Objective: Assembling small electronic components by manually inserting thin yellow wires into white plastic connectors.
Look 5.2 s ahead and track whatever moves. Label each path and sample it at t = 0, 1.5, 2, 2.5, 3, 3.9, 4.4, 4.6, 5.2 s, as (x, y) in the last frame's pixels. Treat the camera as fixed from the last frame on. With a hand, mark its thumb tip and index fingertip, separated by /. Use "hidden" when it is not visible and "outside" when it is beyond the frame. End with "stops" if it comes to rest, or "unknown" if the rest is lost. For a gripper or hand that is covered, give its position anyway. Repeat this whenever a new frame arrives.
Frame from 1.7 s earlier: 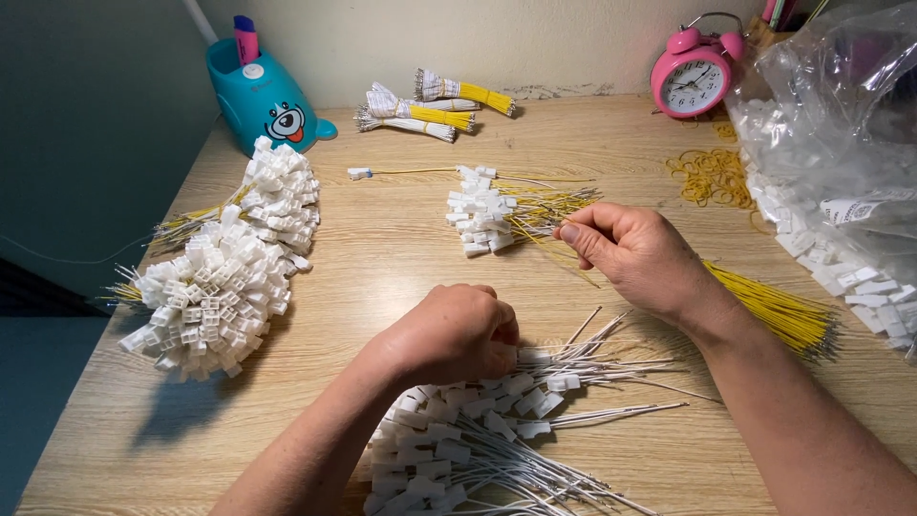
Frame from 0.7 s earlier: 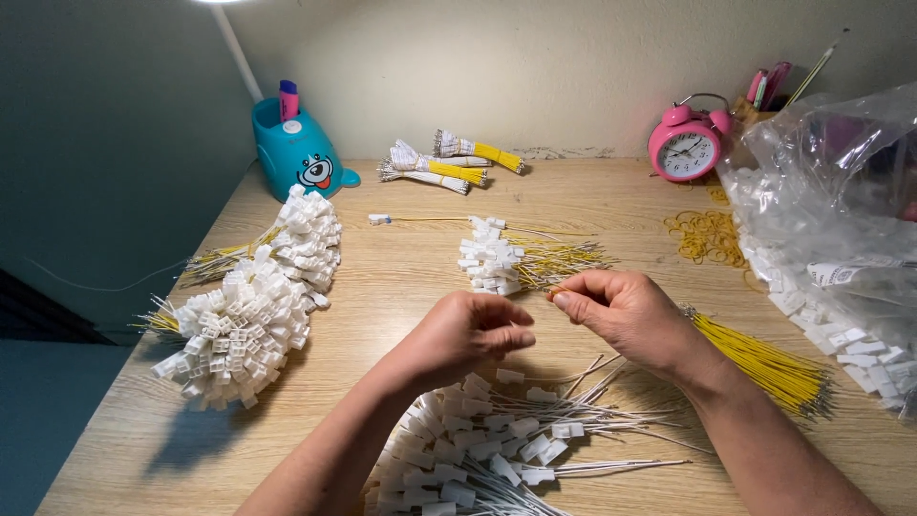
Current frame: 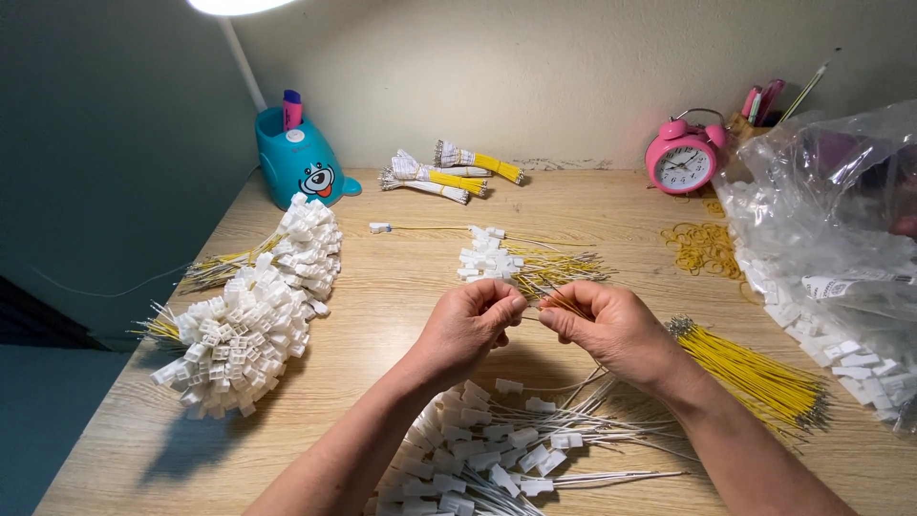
small bunch of yellow wires: (565, 301) (567, 273) (566, 272) (563, 277) (563, 278) (627, 215) (562, 259) (557, 271) (550, 282)
white connector with wire: (516, 302) (512, 283) (516, 282) (520, 288) (523, 287) (493, 253) (519, 316) stops
white connector with wire: (509, 386) (509, 386) (509, 386) (509, 386) (509, 386) (509, 386) (516, 383) (516, 357) (518, 278)
left hand: (524, 299)/(524, 306) (506, 284)/(516, 264) (510, 285)/(520, 265) (518, 291)/(525, 272) (521, 289)/(527, 270) (493, 254)/(499, 242) (521, 394)/(520, 374) (518, 383)/(511, 372) (525, 279)/(526, 278)
right hand: (539, 314)/(540, 311) (550, 288)/(549, 289) (550, 289)/(549, 290) (549, 291)/(548, 295) (551, 291)/(547, 293) (613, 232)/(600, 222) (558, 267)/(558, 282) (550, 277)/(552, 290) (546, 292)/(545, 301)

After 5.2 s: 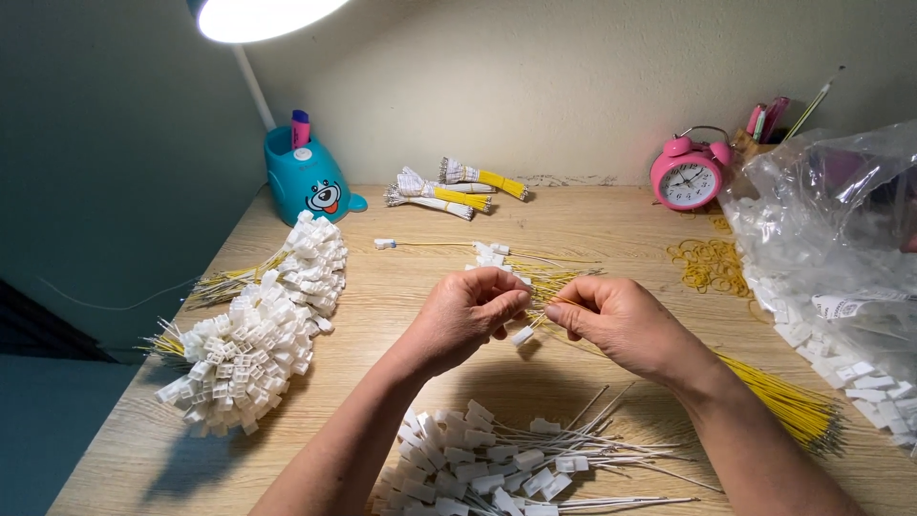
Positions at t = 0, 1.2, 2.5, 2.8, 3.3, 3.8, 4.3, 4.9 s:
small bunch of yellow wires: (555, 301) (578, 300) (567, 304) (559, 286) (603, 244) (595, 247) (575, 261) (573, 274)
white connector with wire: (523, 337) (523, 337) (523, 337) (523, 337) (523, 337) (512, 340) (503, 342) (501, 345)
white connector with wire: (521, 297) (524, 307) (535, 314) (534, 296) (509, 268) hidden hidden hidden
left hand: (529, 298)/(530, 296) (520, 297)/(527, 296) (534, 307)/(538, 301) (533, 289)/(535, 281) (510, 268)/(513, 260) (517, 330)/(512, 333) (513, 319)/(518, 302) (551, 435)/(548, 427)
right hand: (550, 311)/(549, 320) (564, 310)/(566, 319) (553, 312)/(554, 319) (556, 295)/(550, 305) (596, 252)/(590, 259) (593, 254)/(589, 264) (579, 267)/(570, 266) (578, 292)/(573, 292)

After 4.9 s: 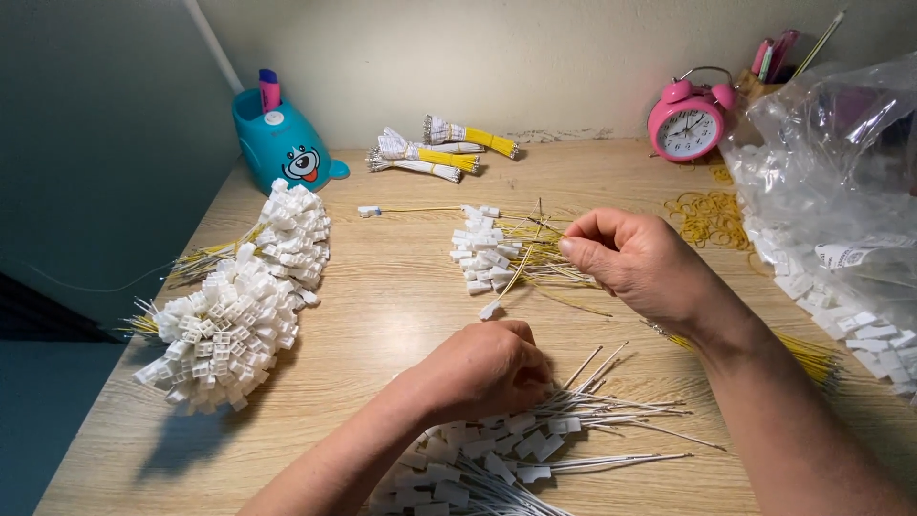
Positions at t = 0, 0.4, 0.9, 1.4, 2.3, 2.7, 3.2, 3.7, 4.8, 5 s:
small bunch of yellow wires: (560, 232) (560, 243) (568, 255) (571, 255) (568, 258) (563, 261) (560, 263) (560, 264) (569, 257) (567, 256)
white connector with wire: (543, 387) (510, 264) (512, 264) (513, 262) (520, 265) (523, 267) (520, 268) stops
left hand: (542, 397)/(538, 390) (506, 271)/(512, 263) (507, 261)/(511, 251) (507, 259)/(510, 247) (516, 266)/(513, 247) (517, 265)/(509, 243) (516, 265)/(502, 243) (516, 264)/(500, 239) (506, 261)/(501, 235) (506, 260)/(501, 237)
right hand: (566, 251)/(561, 251) (563, 258)/(561, 259) (554, 268)/(555, 268) (557, 265)/(556, 268) (551, 269)/(551, 275) (549, 273)/(547, 279) (540, 271)/(543, 275) (541, 268)/(544, 273) (552, 265)/(554, 263) (551, 265)/(551, 264)

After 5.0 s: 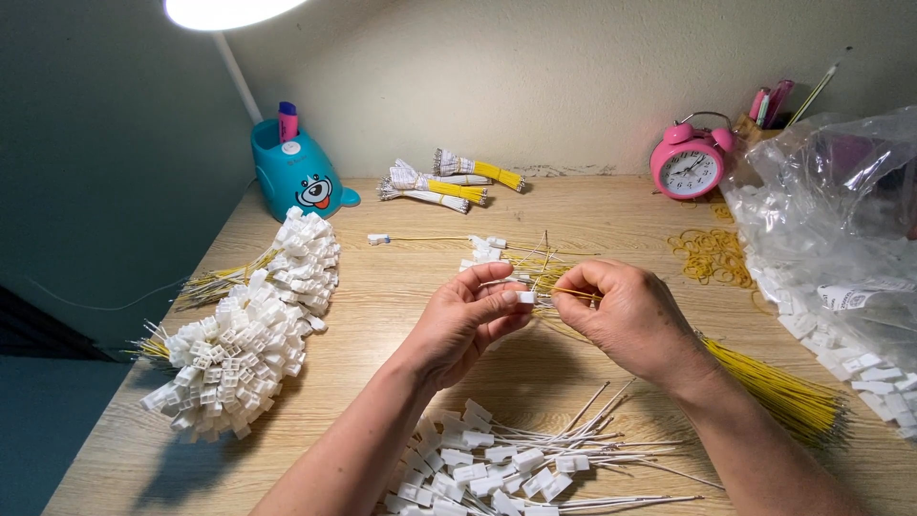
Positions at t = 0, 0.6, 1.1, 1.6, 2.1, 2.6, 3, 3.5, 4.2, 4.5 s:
small bunch of yellow wires: (576, 292) (577, 290) (572, 293) (568, 296) (563, 305) (612, 225) (580, 253) (567, 264) (560, 284) (573, 292)
white connector with wire: (524, 297) (523, 297) (525, 296) (528, 300) (529, 307) (501, 268) hidden hidden hidden hidden
small pile of white connectors with yellow and white wires: (487, 254) (487, 254) (487, 254) (487, 254) (487, 254) (487, 254) (501, 273) (503, 254) (492, 252) (492, 252)
left hand: (516, 294)/(510, 270) (514, 293)/(510, 274) (516, 292)/(511, 274) (520, 293)/(512, 277) (520, 300)/(510, 279) (502, 273)/(505, 260) (531, 372)/(527, 285) (509, 305)/(512, 277) (508, 440)/(505, 420) (578, 492)/(572, 451)
right hand: (560, 300)/(560, 299) (566, 297)/(566, 300) (558, 297)/(561, 299) (557, 298)/(557, 300) (551, 308)/(546, 302) (599, 240)/(590, 240) (581, 261)/(570, 259) (569, 271)/(557, 275) (559, 292)/(558, 285) (571, 300)/(569, 299)

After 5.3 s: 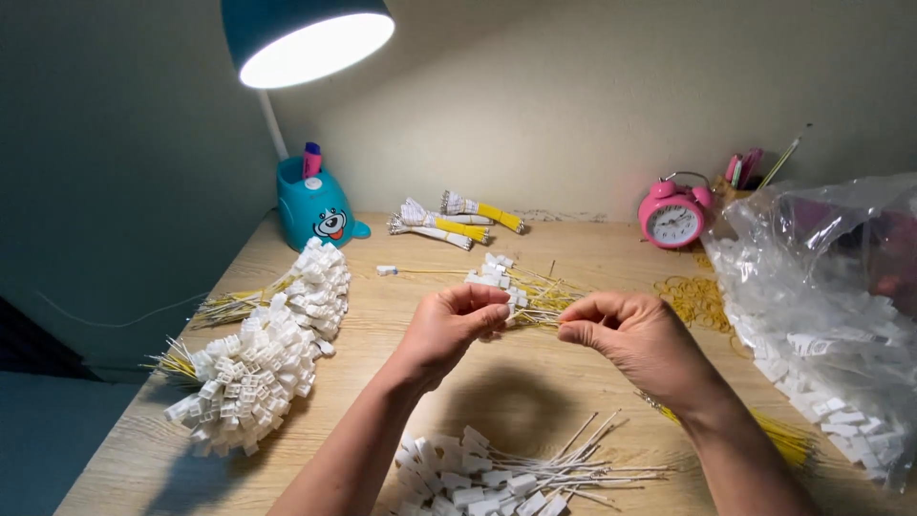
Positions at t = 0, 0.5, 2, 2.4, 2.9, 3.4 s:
left hand: (510, 310)/(508, 296) (503, 315)/(502, 303) (502, 319)/(507, 310) (499, 318)/(504, 311) (497, 316)/(500, 309) (503, 323)/(506, 315)
right hand: (554, 328)/(556, 321) (546, 321)/(540, 315) (543, 327)/(546, 328) (539, 330)/(544, 330) (538, 329)/(540, 329) (534, 327)/(535, 332)

